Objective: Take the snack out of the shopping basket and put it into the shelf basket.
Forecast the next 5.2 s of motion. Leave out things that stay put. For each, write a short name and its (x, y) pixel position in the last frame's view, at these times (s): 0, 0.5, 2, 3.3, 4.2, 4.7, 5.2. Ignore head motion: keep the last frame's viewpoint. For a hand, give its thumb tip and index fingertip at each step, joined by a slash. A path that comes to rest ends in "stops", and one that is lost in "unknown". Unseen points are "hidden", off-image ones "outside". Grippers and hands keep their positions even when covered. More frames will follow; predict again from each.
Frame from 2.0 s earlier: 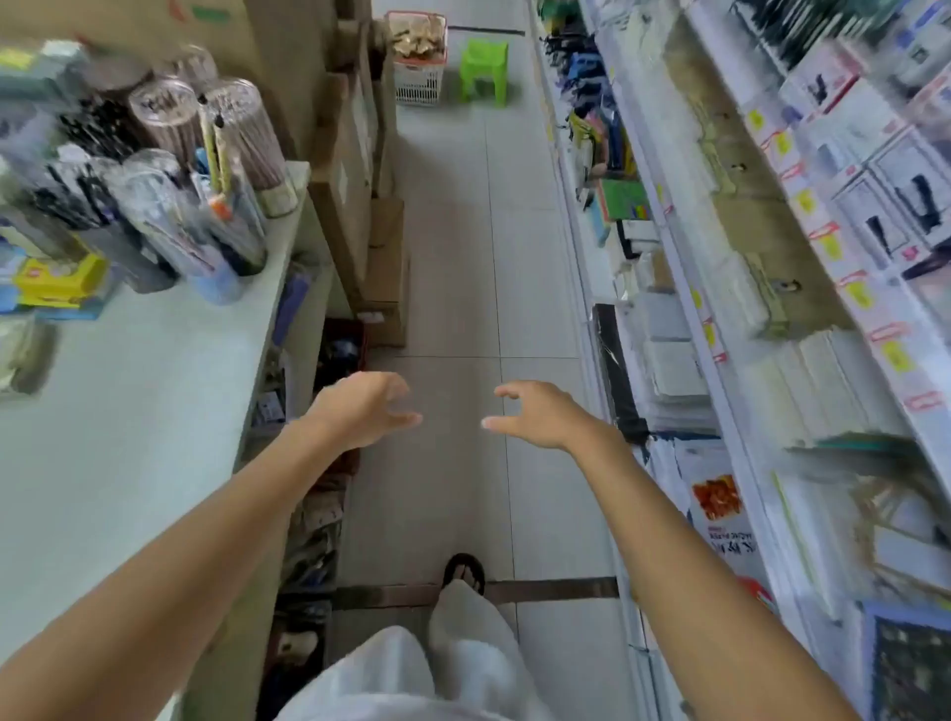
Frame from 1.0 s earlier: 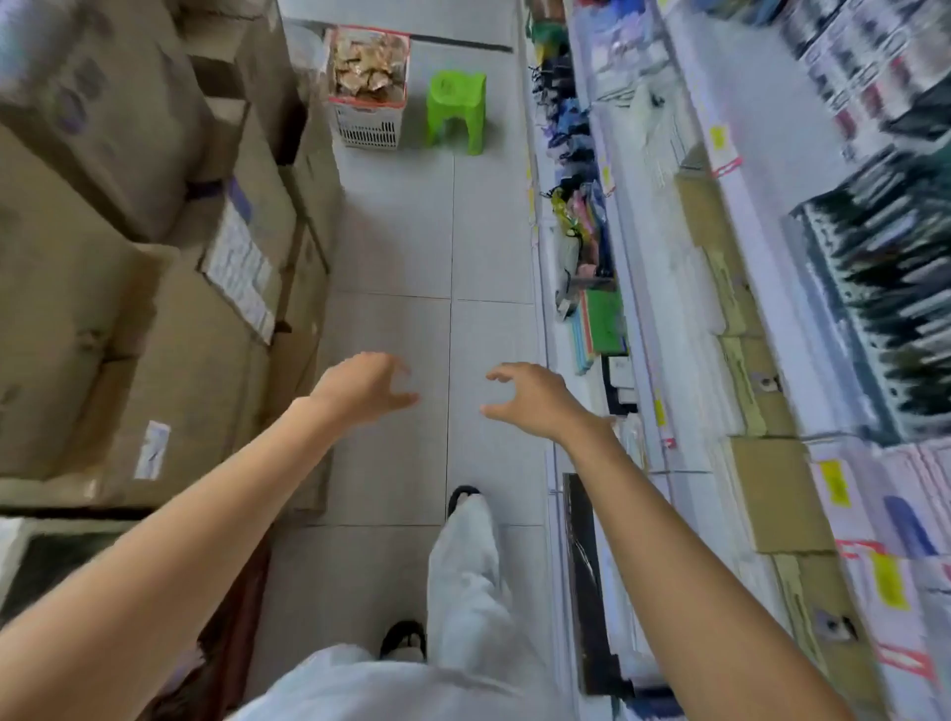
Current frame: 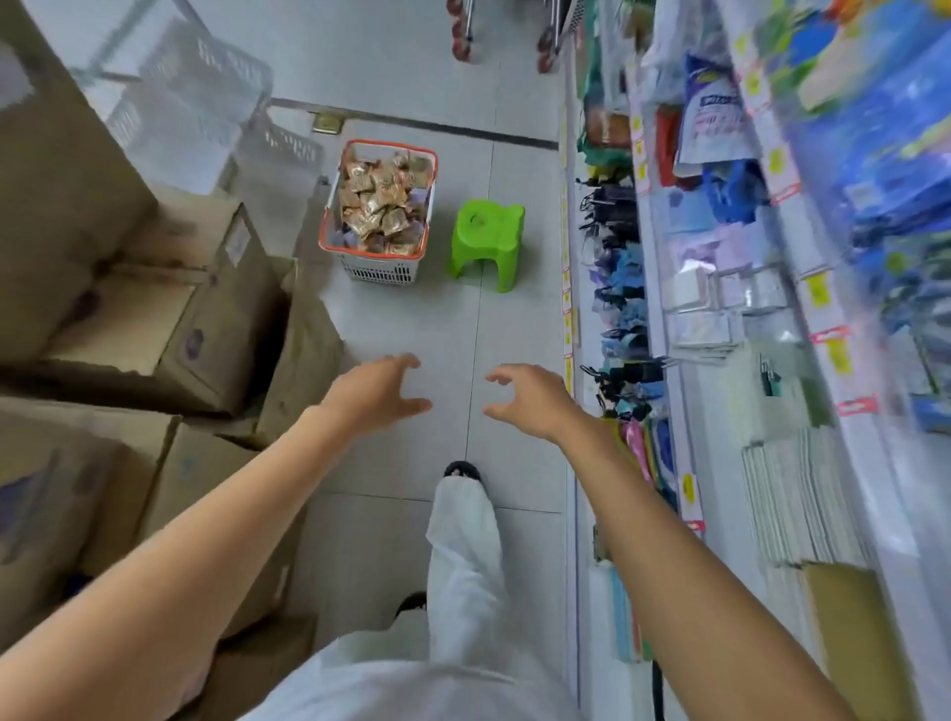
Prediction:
bunch of orange-edged snack packets: hidden hidden hidden (349, 163) (341, 165) (332, 191) (303, 153)
left hand: (428, 403)/(415, 362) (442, 184)/(427, 167) (362, 90)/(343, 105) (358, 160)/(345, 172) (347, 166)/(339, 177) (337, 192)/(325, 197) (300, 146)/(289, 164)
right hand: (484, 409)/(490, 380) (486, 190)/(488, 178) (383, 79)/(371, 85) (344, 161)/(335, 161) (345, 161)/(338, 158) (349, 161)/(347, 154) (304, 156)/(293, 156)

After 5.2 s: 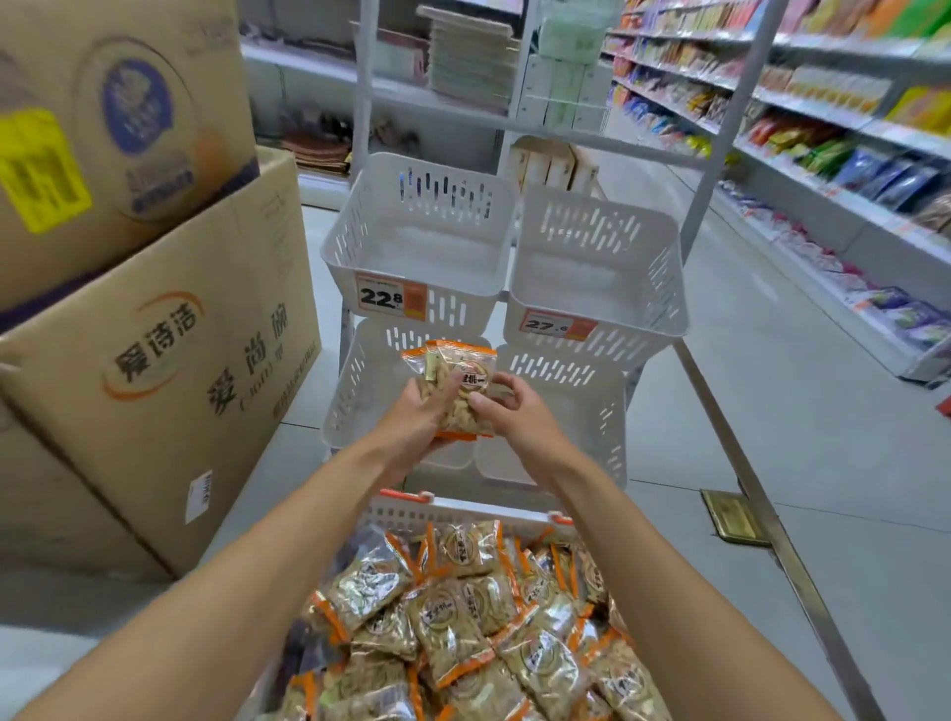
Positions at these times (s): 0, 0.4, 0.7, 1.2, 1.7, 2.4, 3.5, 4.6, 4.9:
bunch of orange-edged snack packets: (459, 387) (436, 244) (405, 240) (361, 273) stops
bunch of orange-edged snack packets: hidden hidden hidden hidden hidden hidden (366, 477) (433, 445) (430, 380)
left hand: (465, 374)/(454, 381) (423, 224)/(432, 242) (380, 247)/(333, 211) (382, 290)/(337, 220) (385, 285)/(342, 222) (439, 530)/(423, 486) (360, 464)/(363, 465) (458, 494)/(434, 441) (436, 432)/(444, 374)
right hand: (468, 399)/(478, 385) (432, 268)/(426, 247) (404, 264)/(406, 240) (368, 281)/(362, 288) (384, 267)/(393, 251) (460, 562)/(484, 512) (464, 505)/(475, 491) (431, 455)/(456, 417) (429, 397)/(434, 351)

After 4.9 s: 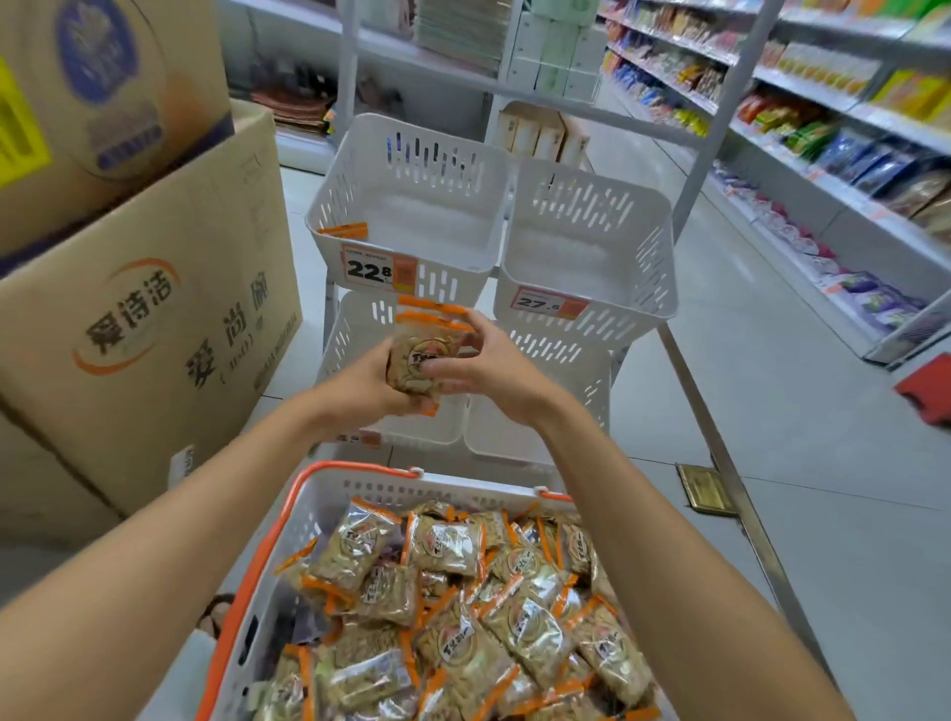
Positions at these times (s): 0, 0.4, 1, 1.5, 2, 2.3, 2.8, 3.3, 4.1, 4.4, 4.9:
bunch of orange-edged snack packets: (425, 357) (417, 188) (350, 243) (354, 228) (354, 228) (354, 228) (354, 228) (354, 228) (354, 228) hidden hidden
bunch of orange-edged snack packets: hidden hidden hidden hidden (443, 544) (457, 518) (292, 479) (316, 488) (381, 304) (396, 169) (364, 209)
left hand: (431, 410)/(438, 351) (397, 252)/(349, 160) (370, 257)/(336, 184) (371, 257)/(333, 194) (400, 479)/(384, 450) (392, 493)/(369, 463) (289, 472)/(297, 459) (329, 495)/(317, 473) (399, 362)/(406, 302) (396, 228)/(354, 130) (375, 240)/(331, 176)
right hand: (424, 374)/(429, 327) (415, 203)/(427, 182) (352, 229)/(357, 225) (377, 228)/(383, 209) (448, 537)/(444, 504) (475, 518)/(470, 507) (374, 524)/(386, 528) (390, 588)/(399, 548) (389, 312)/(388, 278) (407, 192)/(406, 163) (365, 197)/(358, 201)

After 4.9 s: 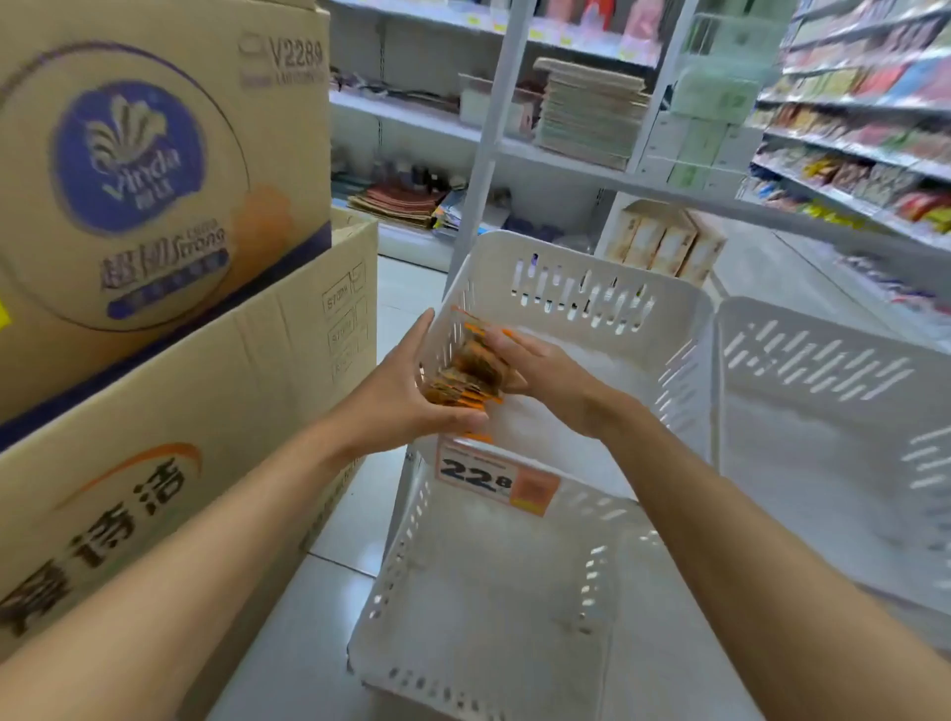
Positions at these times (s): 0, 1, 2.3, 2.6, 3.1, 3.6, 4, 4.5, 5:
bunch of orange-edged snack packets: hidden hidden outside outside outside outside outside (622, 614) (553, 298)
left hand: (492, 424)/(435, 309) (485, 421)/(436, 312) outside outside outside outside outside (619, 719)/(637, 591) (490, 373)/(433, 287)
right hand: (480, 344)/(467, 343) (466, 373)/(477, 344) outside outside outside outside outside (615, 679)/(597, 579) (539, 317)/(552, 294)

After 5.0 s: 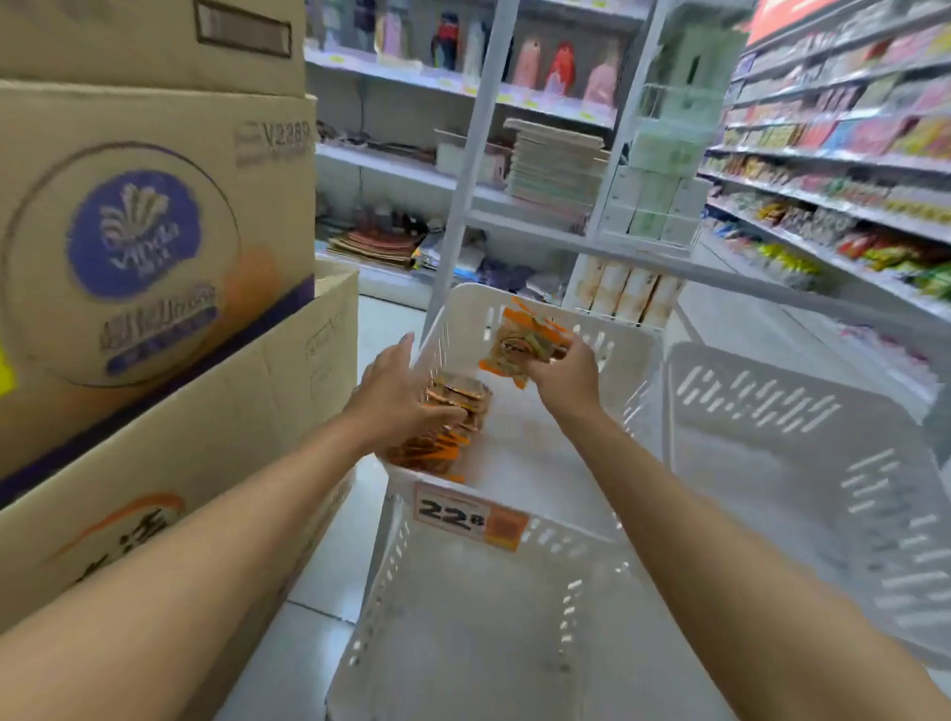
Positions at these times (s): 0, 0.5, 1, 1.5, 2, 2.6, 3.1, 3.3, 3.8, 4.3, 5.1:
bunch of orange-edged snack packets: (523, 345) (466, 372) stops
bunch of orange-edged snack packets: hidden hidden hidden outside outside outside outside outside (611, 532) (475, 481) (492, 485)
left hand: (465, 417)/(412, 336) (460, 400)/(431, 347) (493, 504)/(477, 440) outside outside outside outside outside (588, 615)/(561, 462) (482, 516)/(453, 400) outside/(588, 665)
right hand: (511, 363)/(522, 341) (463, 368)/(478, 351) (524, 477)/(536, 437) outside outside outside outside outside (611, 539)/(605, 495) (500, 489)/(496, 487) outside

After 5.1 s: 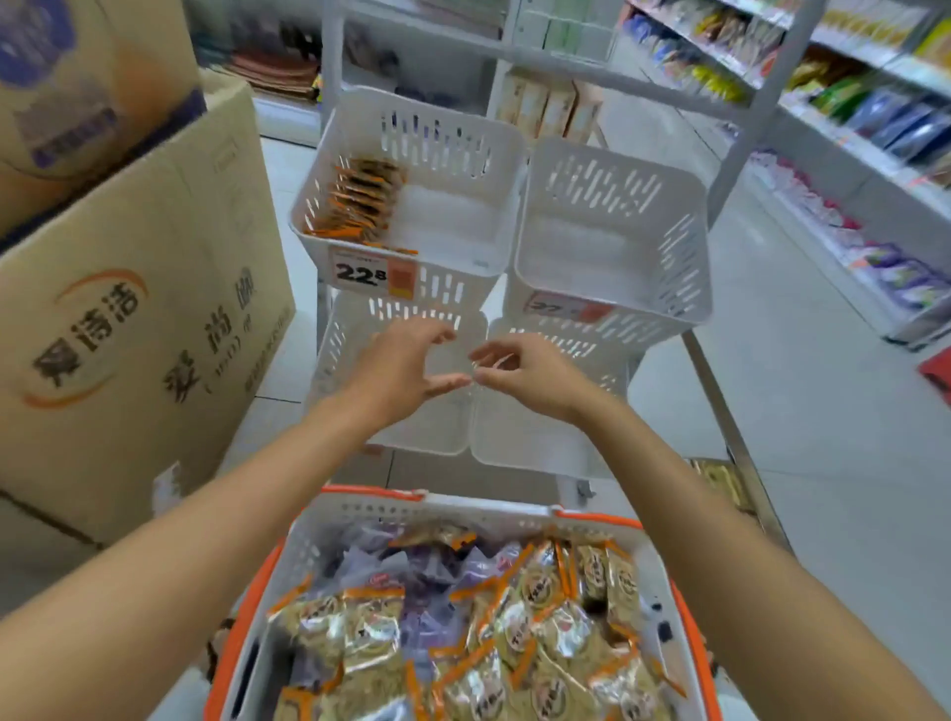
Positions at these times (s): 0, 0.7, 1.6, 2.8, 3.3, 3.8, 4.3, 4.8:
bunch of orange-edged snack packets: hidden (517, 556) (468, 561) (448, 297) (398, 224) (415, 235) (393, 229) (396, 230)
left hand: (468, 382)/(451, 338) (520, 586)/(517, 540) (499, 575)/(479, 548) (457, 346)/(447, 285) (380, 264)/(348, 184) (380, 266)/(357, 197) (380, 265)/(353, 191) (400, 286)/(385, 242)
right hand: (474, 375)/(472, 364) (535, 544)/(535, 521) (561, 562)/(566, 540) (438, 322)/(475, 238) (399, 232)/(401, 216) (415, 244)/(407, 225) (387, 245)/(393, 220) (417, 258)/(419, 233)

